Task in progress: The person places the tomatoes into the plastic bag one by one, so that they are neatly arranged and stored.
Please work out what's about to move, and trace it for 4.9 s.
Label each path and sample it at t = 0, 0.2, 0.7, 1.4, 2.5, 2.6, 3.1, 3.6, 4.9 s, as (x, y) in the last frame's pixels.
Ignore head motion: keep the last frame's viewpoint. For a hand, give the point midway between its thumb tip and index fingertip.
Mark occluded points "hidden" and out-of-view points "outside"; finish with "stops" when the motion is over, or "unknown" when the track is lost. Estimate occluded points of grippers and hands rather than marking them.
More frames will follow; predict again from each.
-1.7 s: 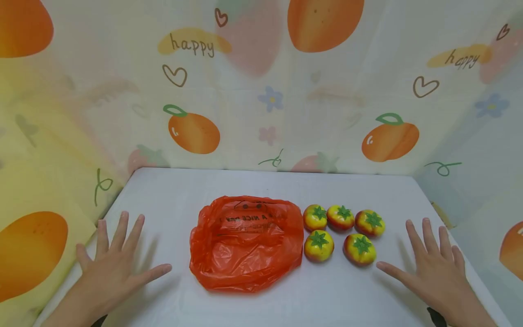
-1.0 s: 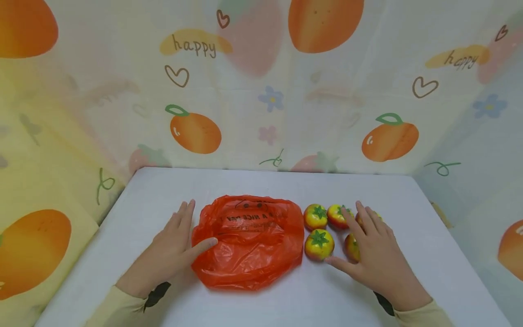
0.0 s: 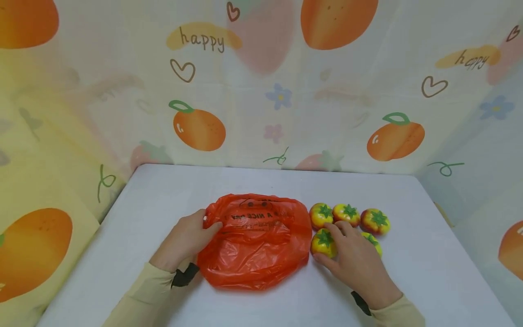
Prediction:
yellow-red tomato: (324, 244) (324, 244) (325, 244) (289, 210) (236, 218) stops
right hand: (314, 241) (312, 242) (314, 242) (279, 210) (228, 217) (228, 218) (227, 218) (227, 217) (352, 240)

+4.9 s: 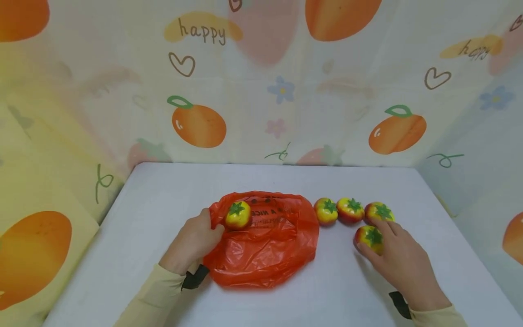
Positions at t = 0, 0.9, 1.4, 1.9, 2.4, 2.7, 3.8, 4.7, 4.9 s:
yellow-red tomato: (369, 241) (367, 240) (353, 223) (307, 201) (274, 206) (266, 211) stops
right hand: (359, 235) (356, 237) (342, 221) (297, 199) (263, 205) (256, 210) stops

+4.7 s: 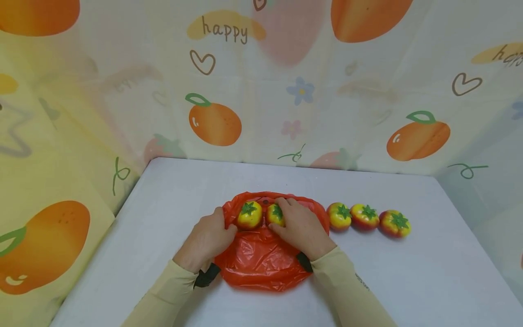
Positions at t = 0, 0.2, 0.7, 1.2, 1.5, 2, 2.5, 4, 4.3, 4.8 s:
yellow-red tomato: (395, 223) (395, 223) (395, 223) (395, 223) (395, 223) (394, 222) (394, 222) (326, 217) (289, 223) (254, 244)
right hand: (267, 214) (268, 212) (321, 208) (377, 212) (381, 215) (379, 218) (380, 217) (310, 214) (275, 221) (241, 242)

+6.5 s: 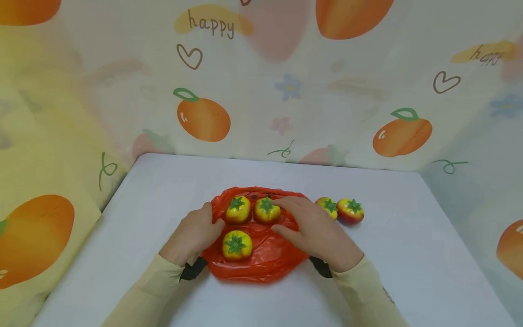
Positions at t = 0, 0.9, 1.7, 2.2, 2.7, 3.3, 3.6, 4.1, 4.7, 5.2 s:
yellow-red tomato: (350, 211) (353, 210) (356, 209) (346, 203) (297, 206) (267, 233) (268, 243) (268, 248) stops
right hand: (268, 217) (340, 201) (341, 203) (331, 198) (282, 204) (254, 232) (255, 242) (254, 249) (269, 225) (314, 198)

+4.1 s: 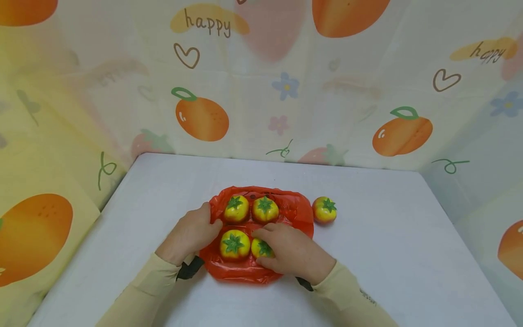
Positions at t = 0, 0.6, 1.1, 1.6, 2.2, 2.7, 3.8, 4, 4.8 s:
yellow-red tomato: (324, 210) (324, 210) (324, 210) (324, 210) (323, 210) (325, 209) (289, 207) (282, 212) (287, 217)
right hand: (250, 248) (265, 224) (311, 197) (312, 203) (311, 203) (312, 204) (274, 205) (266, 211) (273, 216)

